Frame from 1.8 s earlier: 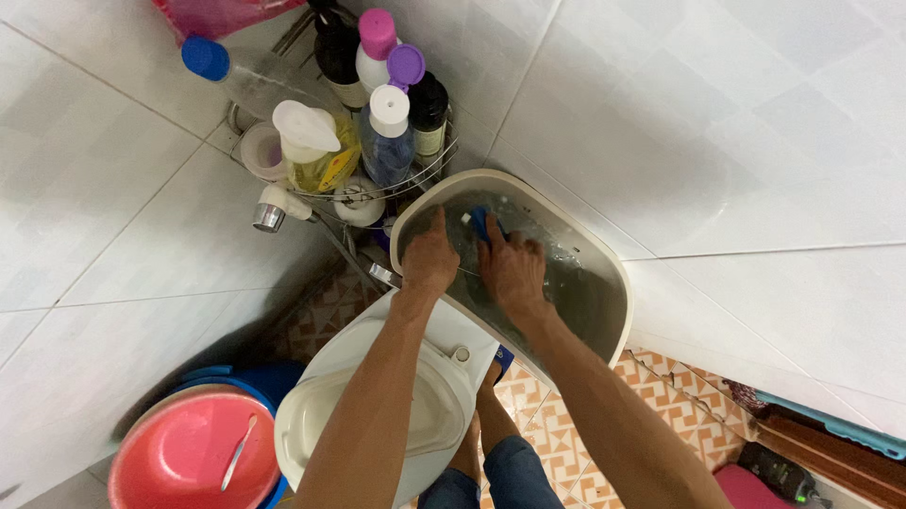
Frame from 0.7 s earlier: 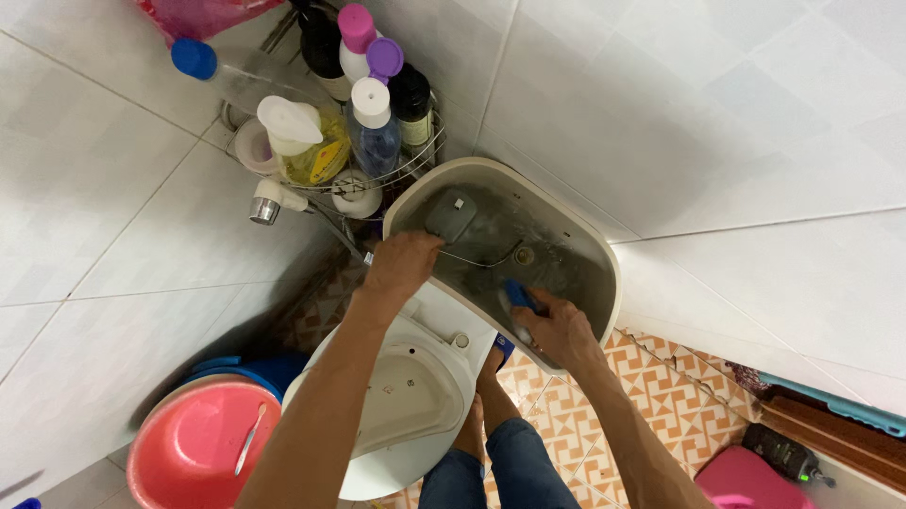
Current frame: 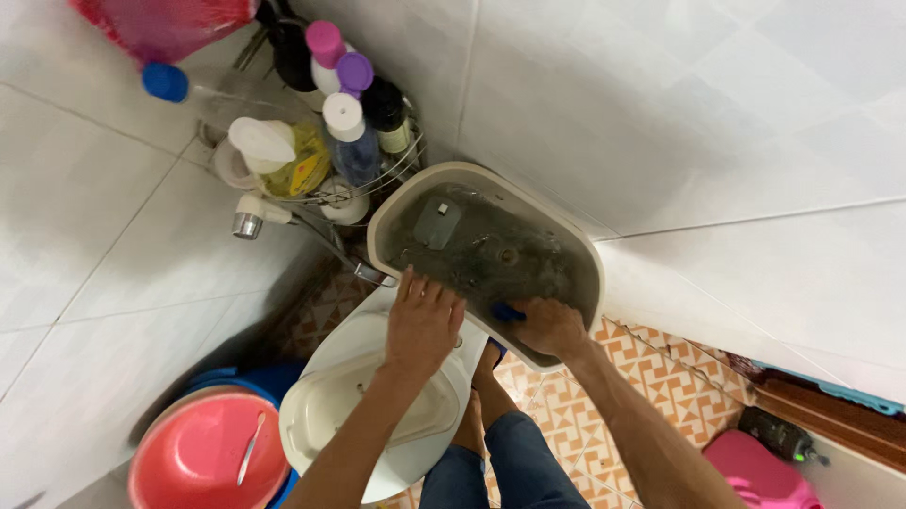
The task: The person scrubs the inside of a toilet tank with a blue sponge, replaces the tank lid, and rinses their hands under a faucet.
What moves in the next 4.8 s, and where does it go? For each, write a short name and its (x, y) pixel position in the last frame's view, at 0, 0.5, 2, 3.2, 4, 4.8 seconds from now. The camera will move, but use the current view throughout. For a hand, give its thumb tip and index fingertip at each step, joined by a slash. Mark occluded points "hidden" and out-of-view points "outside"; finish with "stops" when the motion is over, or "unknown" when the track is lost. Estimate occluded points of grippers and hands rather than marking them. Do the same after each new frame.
blue scrub brush: (507, 312) (508, 305) hidden (560, 347) (559, 350) (528, 330)
left hand: (460, 302)/(448, 298) (505, 322)/(489, 329) (489, 328)/(471, 327) (410, 296)/(369, 264) (387, 292)/(362, 283) (378, 282)/(383, 284)
right hand: (517, 327)/(516, 309) (513, 316)/(512, 307) (578, 316)/(560, 285) (556, 361)/(572, 333) (553, 363)/(569, 336) (530, 348)/(543, 313)

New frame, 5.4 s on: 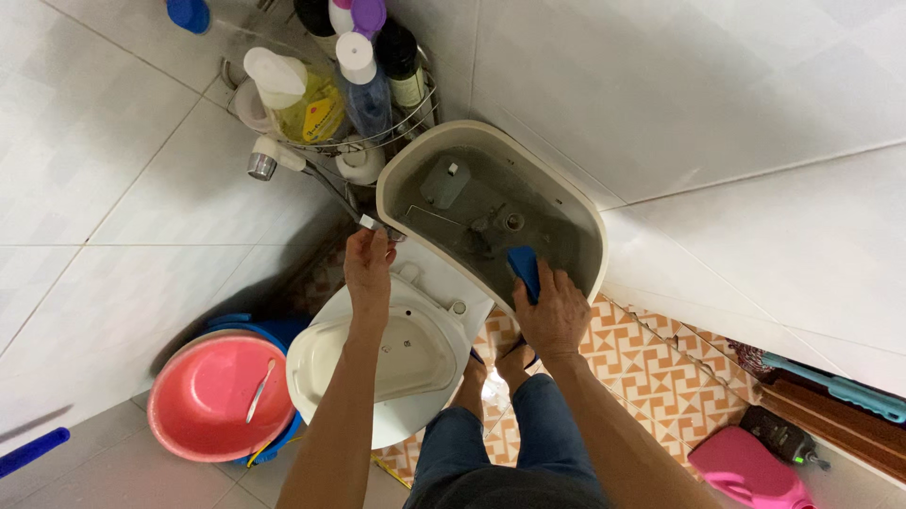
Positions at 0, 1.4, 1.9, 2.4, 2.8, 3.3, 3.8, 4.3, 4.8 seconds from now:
left hand: (380, 231)/(378, 227) (496, 223)/(500, 213) (492, 232)/(495, 216) (498, 224)/(503, 211) (504, 241)/(508, 210) (474, 243)/(473, 212) (479, 242)/(485, 232) (381, 244)/(365, 221) (367, 216)/(389, 226)

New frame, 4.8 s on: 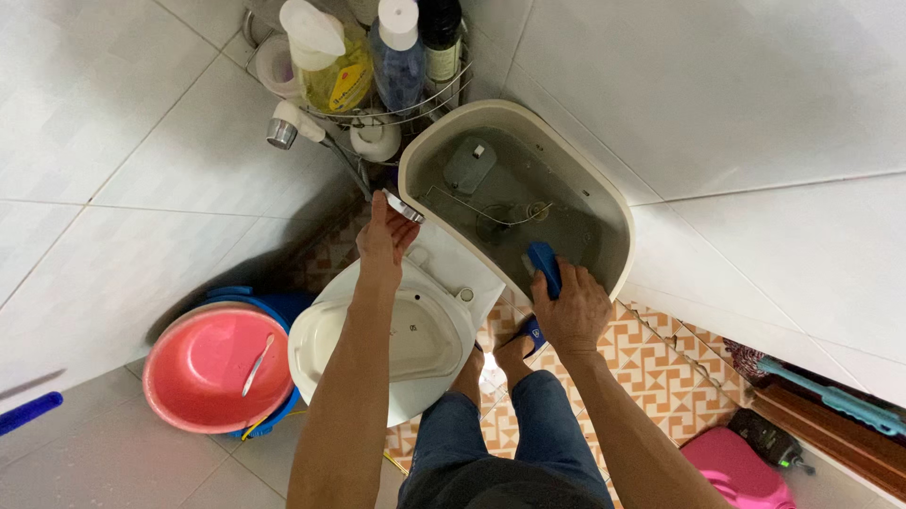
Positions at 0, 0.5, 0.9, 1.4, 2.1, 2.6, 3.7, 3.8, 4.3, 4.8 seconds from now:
blue scrub brush: (544, 267) (542, 269) (540, 269) (539, 268) (553, 260) (552, 234) (544, 250) (545, 249) (545, 256) (518, 267)
left hand: (380, 196)/(401, 207) (385, 198)/(398, 208) (379, 196)/(393, 207) (389, 212)/(397, 209) (513, 227)/(512, 217) (513, 223)/(513, 216) (512, 224)/(515, 218) (512, 223)/(514, 218) (511, 226)/(514, 222) (374, 242)/(355, 214)
right hand: (540, 272)/(558, 261) (538, 273)/(558, 260) (536, 274)/(556, 261) (536, 274)/(555, 262) (554, 288)/(575, 242) (541, 244)/(566, 227) (537, 222)/(541, 215) (535, 223)/(541, 214) (548, 225)/(563, 194) (526, 261)/(535, 265)

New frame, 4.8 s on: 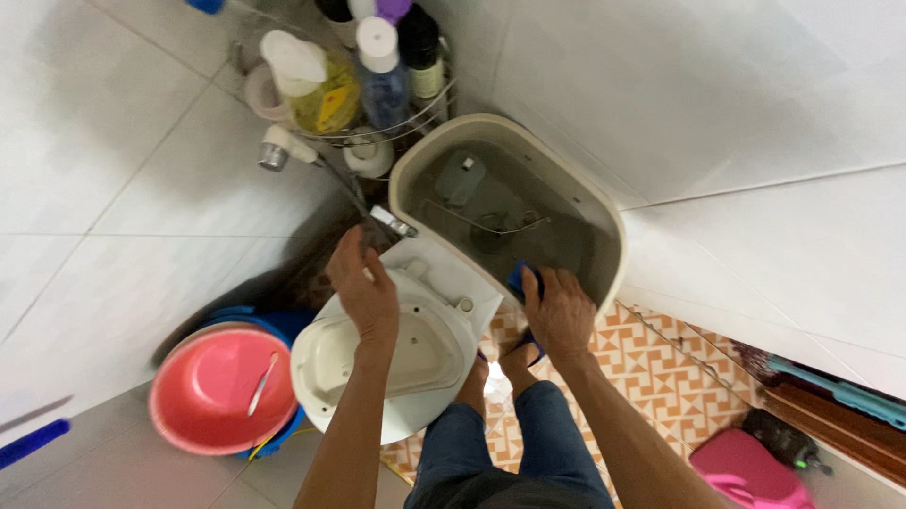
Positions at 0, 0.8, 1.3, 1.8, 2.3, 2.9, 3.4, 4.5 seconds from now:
chrome flush lever: (392, 221) (392, 221) (406, 225) (408, 225) (409, 227) (401, 219) stops
left hand: (379, 251)/(362, 223) (387, 251)/(369, 204) (395, 246)/(387, 201) (400, 251)/(387, 205) (417, 246)/(396, 206) (406, 268)/(367, 226) (410, 284)/(381, 252) (413, 298)/(393, 269)

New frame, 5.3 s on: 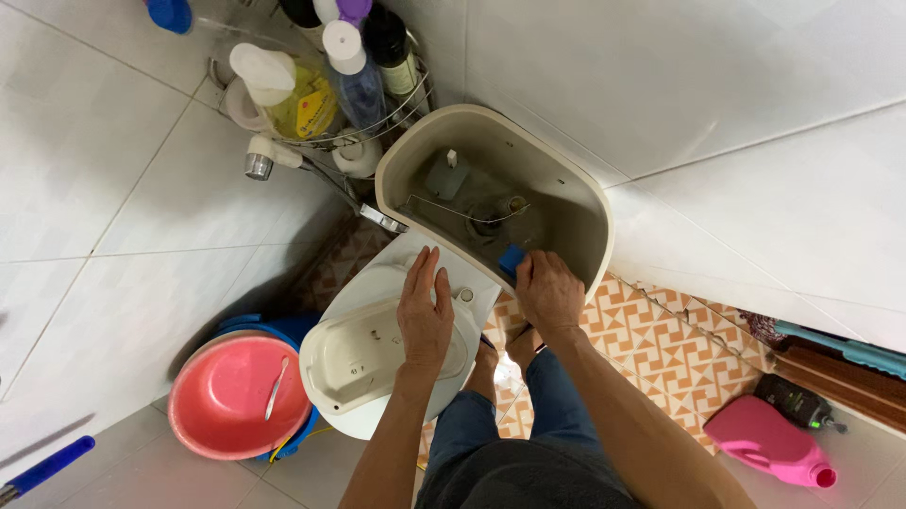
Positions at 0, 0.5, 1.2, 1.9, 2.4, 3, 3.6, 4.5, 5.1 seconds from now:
blue scrub brush: (512, 262) (512, 263) (390, 224) (528, 298) (533, 306) (538, 307) (538, 301) (545, 295) (551, 296)
left hand: (444, 272)/(436, 250) (433, 280)/(420, 260) (406, 271)/(406, 254) (436, 283)/(411, 261) (372, 218)/(379, 217) (386, 231)/(354, 224) (435, 244)/(396, 242) (441, 245)/(404, 240) (444, 247)/(408, 240)
right hand: (527, 257)/(530, 263) (514, 255)/(526, 260) (378, 230)/(389, 202) (518, 303)/(526, 278) (521, 315)/(531, 283) (524, 318)/(535, 284) (521, 307)/(539, 274) (527, 296)/(548, 269) (531, 297)/(553, 273)

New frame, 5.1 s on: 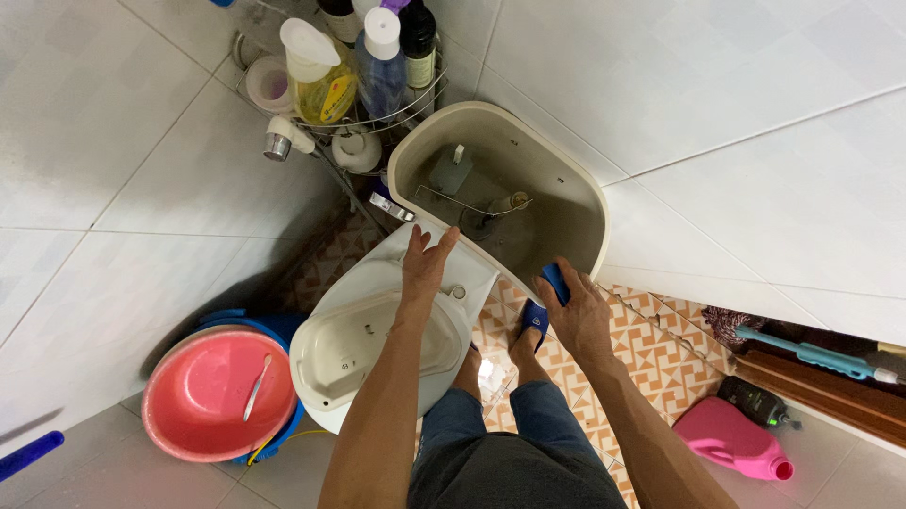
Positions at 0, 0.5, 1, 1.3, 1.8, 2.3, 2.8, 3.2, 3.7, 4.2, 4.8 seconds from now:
blue scrub brush: (556, 283) (548, 282) (565, 239) (571, 247) (538, 317) (458, 321) (396, 329) (308, 354) (287, 361) (424, 311) (500, 284)
white bidet sprayer with hose: (287, 137) (287, 137) (287, 137) (287, 137) (287, 137) (287, 137) (287, 137) (287, 137) (257, 179) (499, 326) (537, 311)
left hand: (455, 232)/(415, 229) (447, 236)/(408, 232) (486, 308)/(457, 289) (555, 333)/(515, 309) (540, 339)/(509, 314) (414, 414)/(396, 404) (373, 333)/(394, 320) (278, 352)/(306, 334) (265, 355)/(277, 340) (412, 293)/(429, 290) (506, 260)/(507, 260)
right hand: (538, 283)/(559, 261) (533, 286)/(550, 265) (561, 259)/(571, 203) (561, 265)/(565, 217) (539, 334)/(532, 287) (454, 339)/(448, 293) (381, 321)/(388, 308) (260, 197)/(217, 171) (232, 182)/(215, 156) (460, 343)/(469, 335) (533, 345)/(555, 332)

